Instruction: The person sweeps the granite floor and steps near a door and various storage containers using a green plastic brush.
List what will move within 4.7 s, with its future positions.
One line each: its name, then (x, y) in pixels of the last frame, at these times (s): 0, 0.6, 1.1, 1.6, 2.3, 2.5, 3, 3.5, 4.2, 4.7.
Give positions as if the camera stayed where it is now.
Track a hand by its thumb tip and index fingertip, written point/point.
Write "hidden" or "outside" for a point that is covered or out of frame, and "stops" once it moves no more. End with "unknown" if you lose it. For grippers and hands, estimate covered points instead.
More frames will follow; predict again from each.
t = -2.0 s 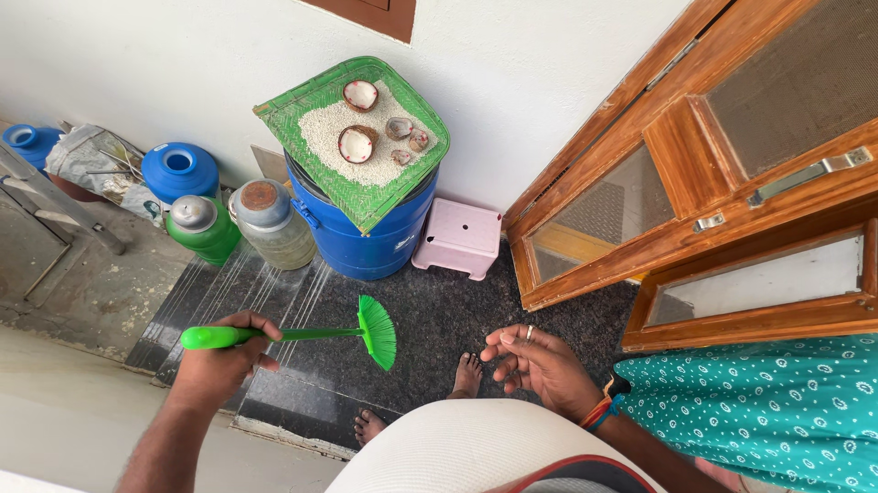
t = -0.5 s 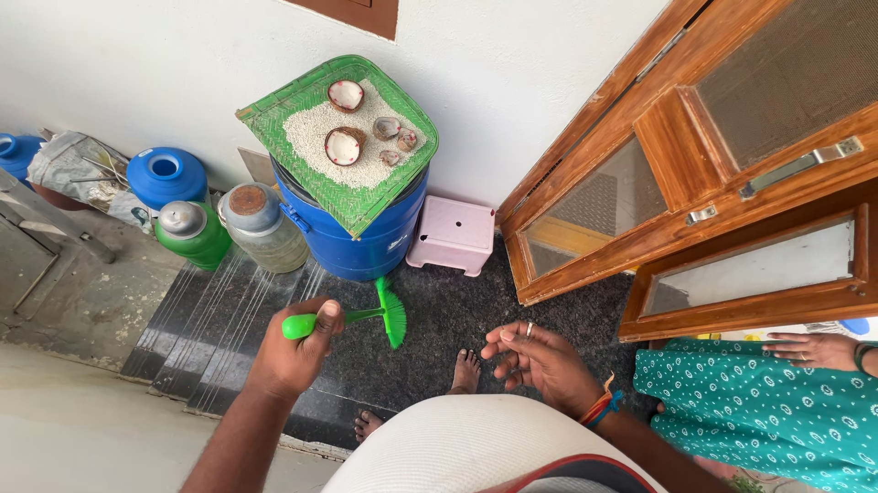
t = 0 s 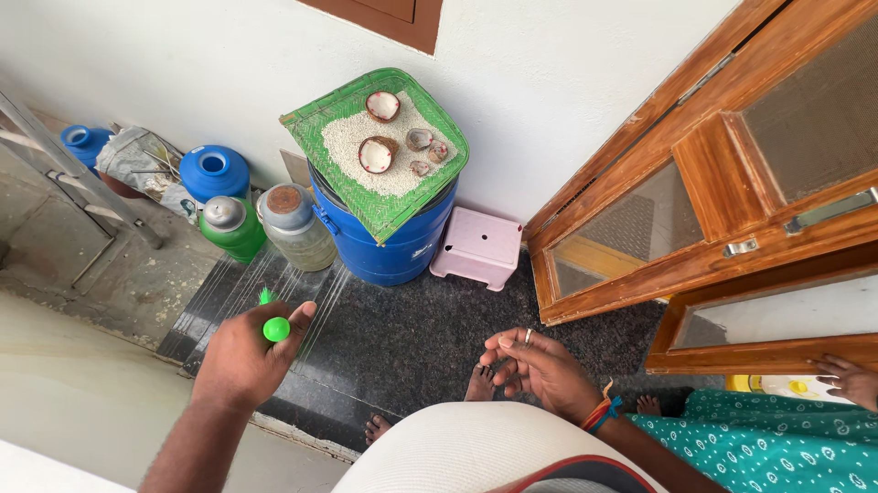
green plastic long-handled brush: (274, 323) (456, 262) (569, 255) (530, 272) (537, 293) (538, 295) (527, 255) (459, 285) (377, 319) (414, 294)
left hand: (313, 307)/(291, 332) (472, 280)/(450, 254) (571, 286)/(555, 277) (546, 279)/(532, 286) (568, 309)/(559, 305) (568, 317)/(559, 311) (545, 265)/(525, 265) (459, 275)/(455, 282) (385, 306)/(380, 311) (429, 297)/(413, 294)
right hand: (508, 341)/(492, 347) (517, 275)/(501, 238) (613, 180)/(603, 217) (545, 199)/(589, 236) (608, 199)/(615, 262) (608, 214)/(624, 266) (715, 183)/(607, 197) (648, 291)/(606, 312) (563, 310)/(565, 301) (559, 320)/(561, 310)

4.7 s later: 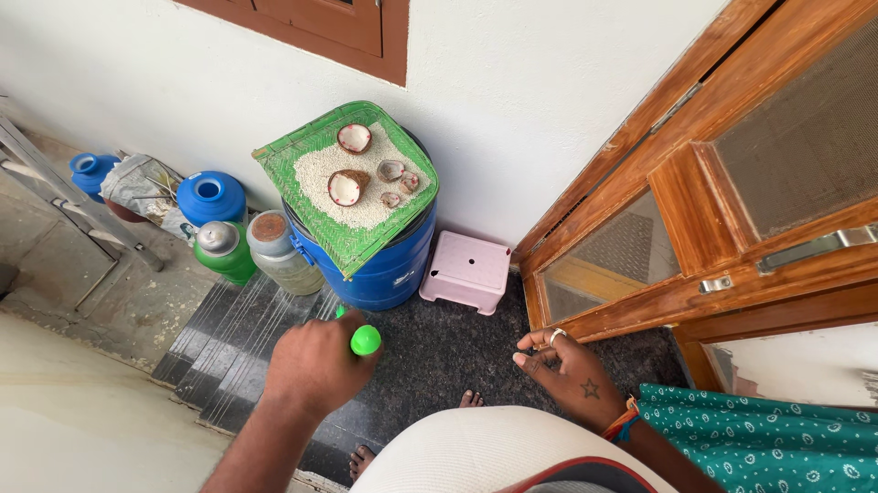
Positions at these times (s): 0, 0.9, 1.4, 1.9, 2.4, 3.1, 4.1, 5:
green plastic long-handled brush: (361, 337) (365, 358) (256, 365) (325, 362) (262, 384) (191, 377) (216, 404) (190, 395)
left hand: (376, 340)/(361, 336) (356, 361)/(355, 353) (272, 352)/(270, 356) (306, 353)/(317, 352) (244, 385)/(251, 379) (187, 373)/(189, 372) (199, 405)/(206, 399) (172, 387)/(192, 383)
right hand: (517, 359)/(523, 346) (521, 373)/(526, 367) (508, 375)/(514, 366) (504, 387)/(510, 379) (504, 394)/(510, 386) (497, 351)/(490, 351) (450, 329)/(433, 340) (415, 344)/(403, 351)

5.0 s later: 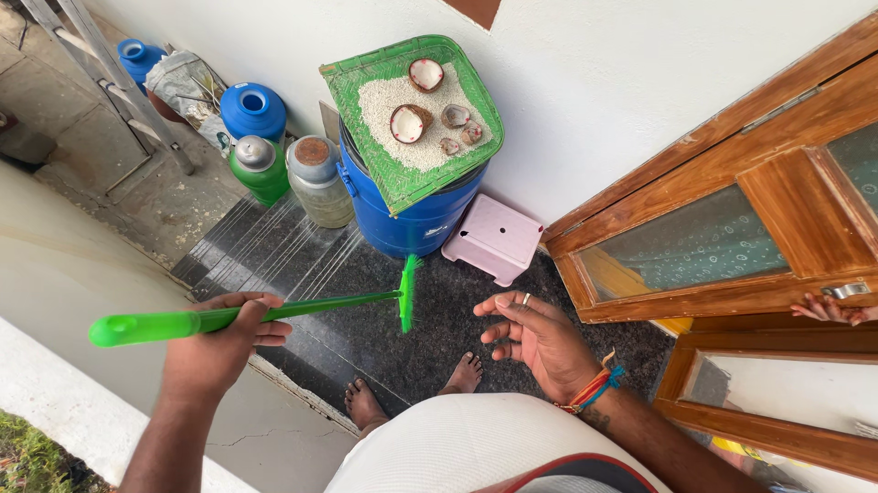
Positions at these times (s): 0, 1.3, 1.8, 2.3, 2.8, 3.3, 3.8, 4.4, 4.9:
green plastic long-handled brush: (274, 312) (295, 275) (407, 280) (366, 315) (277, 304) (337, 283) (343, 311) (277, 295) (451, 323)
left hand: (261, 301)/(276, 301) (316, 272)/(308, 272) (400, 260)/(406, 271) (355, 305)/(357, 307) (290, 304)/(287, 295) (330, 264)/(335, 270) (338, 289)/(344, 295) (293, 301)/(282, 293) (485, 330)/(461, 329)
right hand: (507, 302)/(488, 308) (573, 291)/(543, 296) (661, 281)/(590, 286) (636, 274)/(576, 278) (595, 278)/(540, 288) (576, 308)/(523, 311) (573, 357)/(522, 355) (634, 349)/(575, 346) (771, 398)/(707, 381)

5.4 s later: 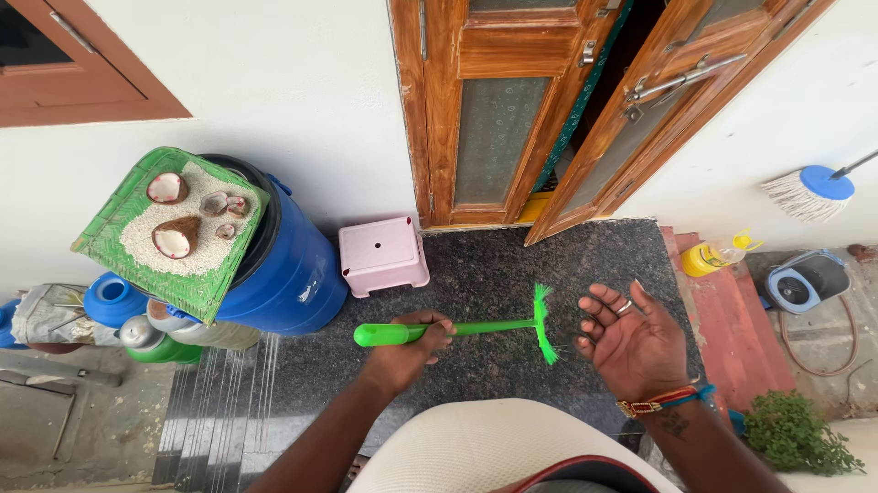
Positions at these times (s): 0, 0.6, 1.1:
green plastic long-handled brush: (460, 329) (366, 324) (333, 289)
left hand: (449, 328)/(455, 334) (360, 321)/(366, 315) (332, 301)/(333, 289)
right hand: (639, 285)/(598, 291) (603, 276)/(568, 283) (543, 279)/(514, 288)

